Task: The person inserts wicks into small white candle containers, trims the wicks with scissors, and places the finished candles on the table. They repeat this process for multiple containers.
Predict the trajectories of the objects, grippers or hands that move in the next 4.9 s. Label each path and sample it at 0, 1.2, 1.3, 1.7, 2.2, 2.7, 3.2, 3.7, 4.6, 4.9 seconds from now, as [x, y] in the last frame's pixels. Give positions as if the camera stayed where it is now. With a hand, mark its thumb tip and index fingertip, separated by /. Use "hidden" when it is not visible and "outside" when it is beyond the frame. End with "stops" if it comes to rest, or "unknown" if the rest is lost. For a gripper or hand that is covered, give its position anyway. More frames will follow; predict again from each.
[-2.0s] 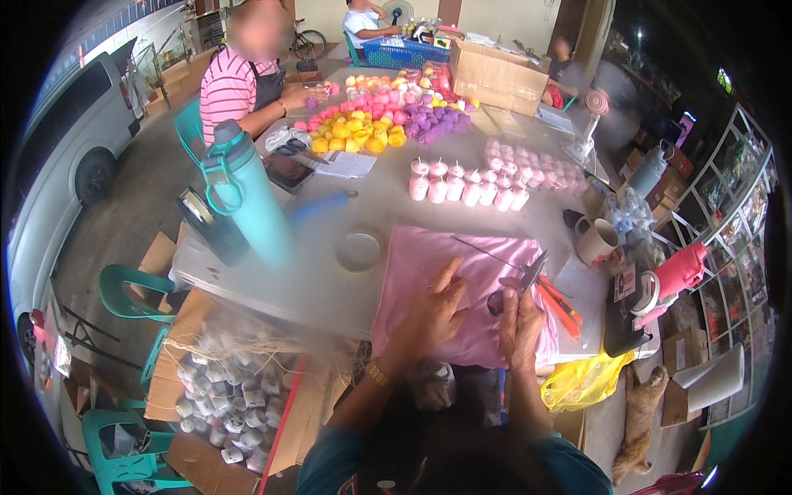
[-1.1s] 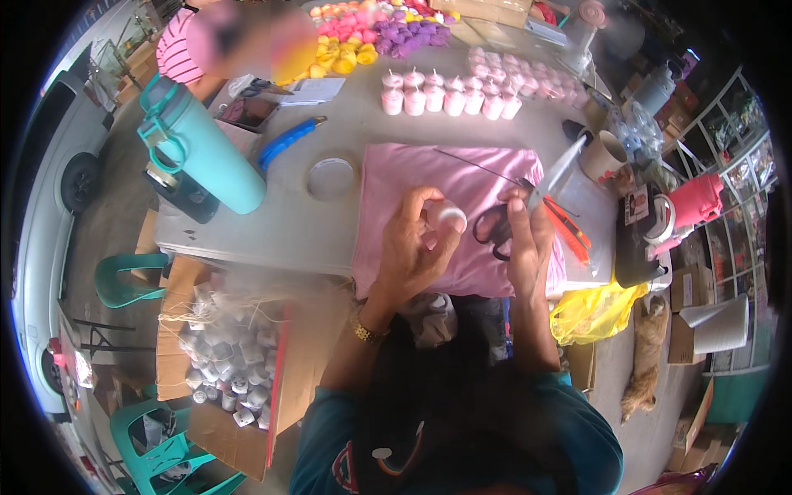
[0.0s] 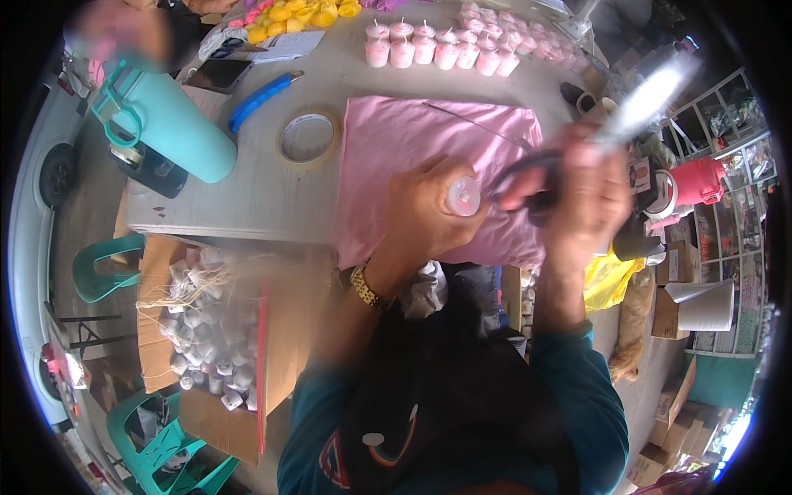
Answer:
black-handled scissors: [582, 148] [596, 193] [561, 200] [555, 173] [566, 169] [506, 177] [523, 164] [505, 150] [519, 157] [525, 152]
small pink-white candle: [462, 197] [458, 194] [465, 198] [456, 201] [454, 176] [417, 149] [429, 162] [431, 190] [436, 182] [440, 206]
left hand: [479, 200]/[462, 188] [476, 194]/[459, 181] [477, 202]/[463, 192] [481, 189]/[459, 177] [467, 187]/[465, 159] [416, 142]/[430, 126] [425, 164]/[439, 137] [448, 183]/[443, 162] [437, 164]/[436, 161] [465, 206]/[466, 197]
right hand: [582, 139]/[559, 133] [578, 174]/[541, 159] [550, 171]/[524, 159] [542, 174]/[507, 163] [576, 158]/[548, 156] [506, 212]/[491, 153] [478, 184]/[506, 147] [458, 178]/[487, 143] [468, 177]/[500, 146] [479, 168]/[509, 139]

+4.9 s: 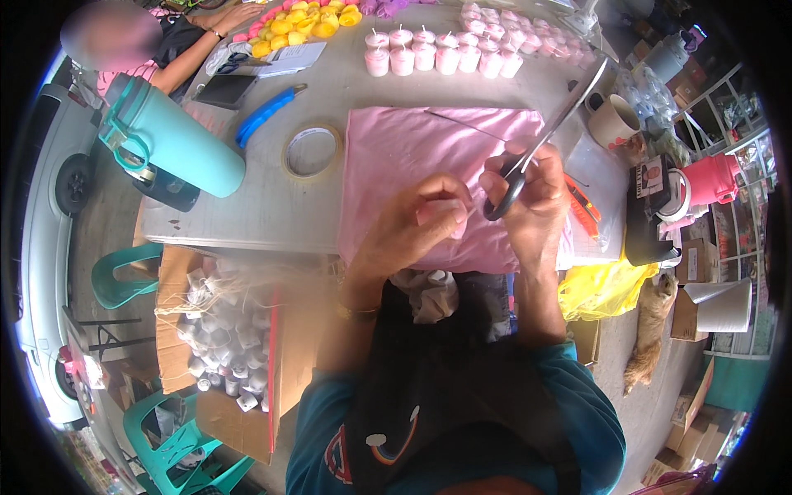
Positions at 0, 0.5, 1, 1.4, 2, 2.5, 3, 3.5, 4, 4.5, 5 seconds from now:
black-handled scissors: [526, 158] [583, 233] [589, 345] [591, 347] [586, 350] [587, 350] [615, 249] [607, 208] [589, 190] [481, 179] [425, 162]
small pink-white candle: [442, 217] [476, 212] [587, 280] [596, 288] [591, 290] [587, 291] [497, 147] [351, 33] [355, 51] stops
left hand: [466, 217]/[468, 206] [473, 181]/[489, 182] [607, 270]/[605, 277] [613, 287]/[611, 288] [603, 293]/[599, 293] [605, 278]/[608, 282] [507, 162]/[510, 123] [355, 33]/[355, 19] [348, 55]/[340, 41] [340, 61]/[334, 39] [200, 302]/[200, 304]
right hand: [480, 177]/[510, 146] [549, 269]/[563, 215] [569, 360]/[581, 337] [567, 365]/[587, 339] [565, 365]/[586, 345] [566, 358]/[584, 340] [601, 283]/[619, 248] [606, 247]/[616, 213] [591, 232]/[600, 194] [516, 210]/[510, 177] [466, 165]/[462, 153]

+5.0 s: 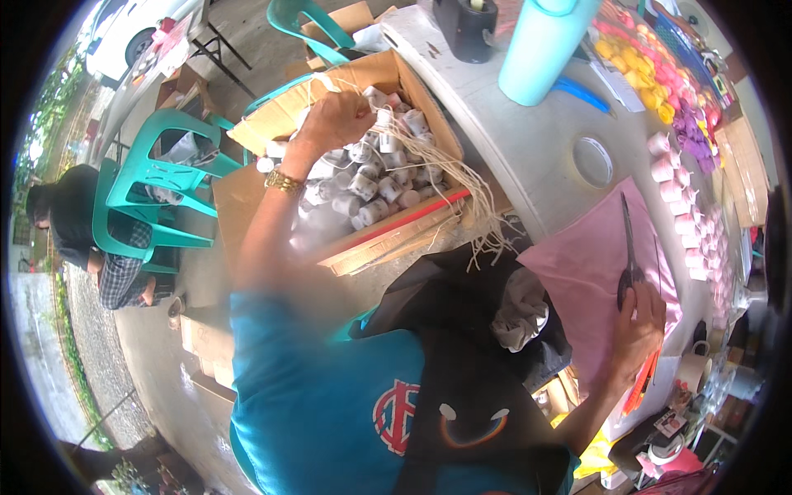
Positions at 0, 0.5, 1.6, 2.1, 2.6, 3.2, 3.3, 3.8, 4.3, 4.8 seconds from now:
small pink-white candle: hidden hidden [267, 155] [341, 185] [547, 280] [601, 332] [597, 346] [588, 342] [578, 337] [545, 348]
white wiping rag: [521, 309] [521, 309] [521, 309] [514, 316] [549, 359] [592, 365] [589, 370] [576, 370] [559, 371] [551, 359]
left hand: [370, 117]/[364, 118] [293, 168]/[291, 161] [294, 176]/[290, 160] [308, 136]/[304, 120] [528, 292]/[565, 274] [585, 334]/[631, 321] [581, 357]/[628, 339] [573, 359]/[628, 356] [590, 326]/[594, 332] [574, 338]/[556, 344]
right hand: [636, 292]/[641, 283] [647, 316]/[649, 308] [634, 350]/[641, 339] [526, 356]/[536, 335] [555, 376]/[588, 361] [630, 339]/[621, 324] [629, 349]/[624, 335] [574, 358]/[625, 345] [612, 366]/[606, 353] [562, 345]/[583, 338]

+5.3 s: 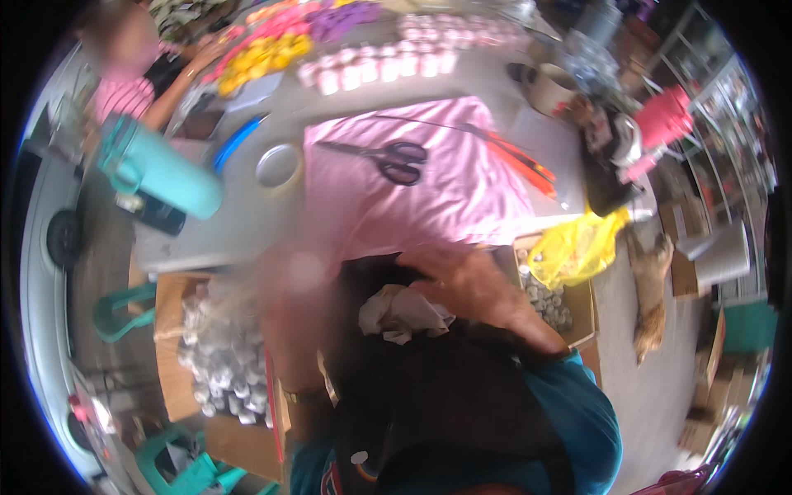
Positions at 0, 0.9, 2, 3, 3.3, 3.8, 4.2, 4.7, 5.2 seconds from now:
single wick string: hidden hidden [299, 290] [289, 309] [290, 317] [292, 312] [294, 312] [291, 277] [424, 252]
left hand: [290, 253]/[301, 246] [289, 290]/[284, 269] [205, 318]/[212, 334] [240, 337]/[237, 337] [229, 325]/[229, 317] [198, 343]/[197, 331] [172, 368]/[172, 363] [329, 305]/[321, 309] [346, 289]/[346, 286]
right hand: [416, 290]/[406, 262] [316, 270]/[315, 267] [309, 286]/[306, 276] [297, 300]/[295, 295] [294, 307]/[289, 304] [299, 301]/[289, 297] [311, 303]/[300, 298] [318, 278]/[306, 276] [544, 196]/[536, 188]

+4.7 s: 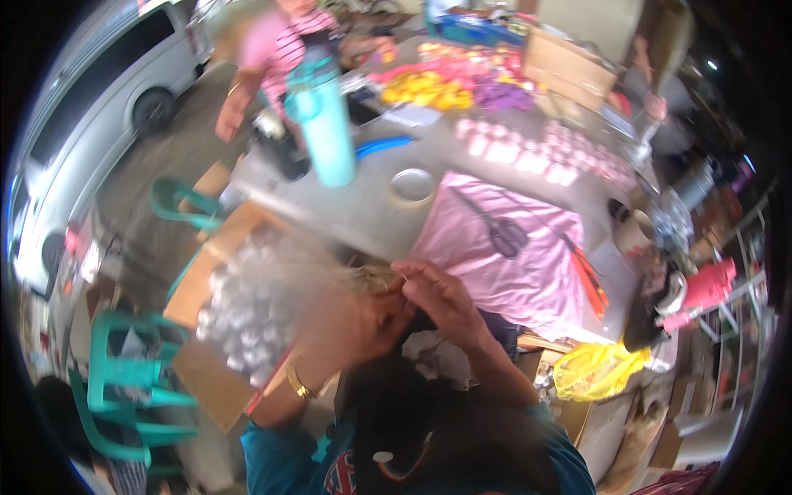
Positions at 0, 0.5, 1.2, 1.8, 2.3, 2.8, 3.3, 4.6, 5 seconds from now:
small pink-white candle: hidden hidden hidden [421, 278] [501, 286] [494, 283] [483, 271] [493, 279] [493, 282]
single wick string: [386, 272] [500, 307] [461, 288] [517, 279] [519, 295] [505, 295] [500, 286] hidden hidden
left hand: [401, 311]/[391, 311] [425, 306]/[425, 304] [429, 290]/[429, 294] [408, 225]/[436, 249] [480, 273]/[505, 260] [475, 274]/[498, 264] [483, 281]/[491, 235] [503, 301]/[503, 231] [511, 297]/[503, 233]
right hand: [410, 285]/[399, 278] [600, 306]/[595, 299] [481, 286]/[481, 282] [515, 282]/[520, 280] [522, 299]/[529, 289] [506, 300]/[515, 288] [506, 309]/[511, 291] [505, 312]/[510, 290] [491, 310]/[513, 282]

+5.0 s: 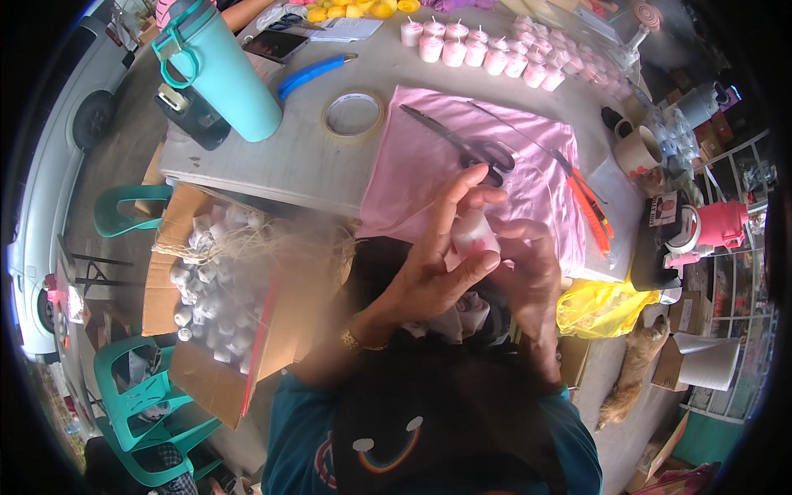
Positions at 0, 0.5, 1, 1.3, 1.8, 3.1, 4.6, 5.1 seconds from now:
small pink-white candle: [473, 238] [462, 251] [444, 259] hidden hidden hidden hidden hidden
single wick string: hidden hidden [470, 221] [466, 281] [473, 274] [459, 285] [469, 227] [461, 227]
left hand: [500, 257]/[479, 166] [466, 271]/[476, 180] [449, 225]/[466, 223] [465, 239]/[474, 234] [465, 232]/[465, 226] [457, 224]/[456, 214] [443, 229]/[447, 225] [438, 226]/[441, 227]
right hand: [475, 264]/[499, 226] [464, 253]/[466, 241] [478, 240]/[485, 236] [480, 244]/[486, 245] [477, 234]/[488, 226] [472, 219]/[477, 215] [477, 235]/[483, 216] [478, 231]/[485, 221]

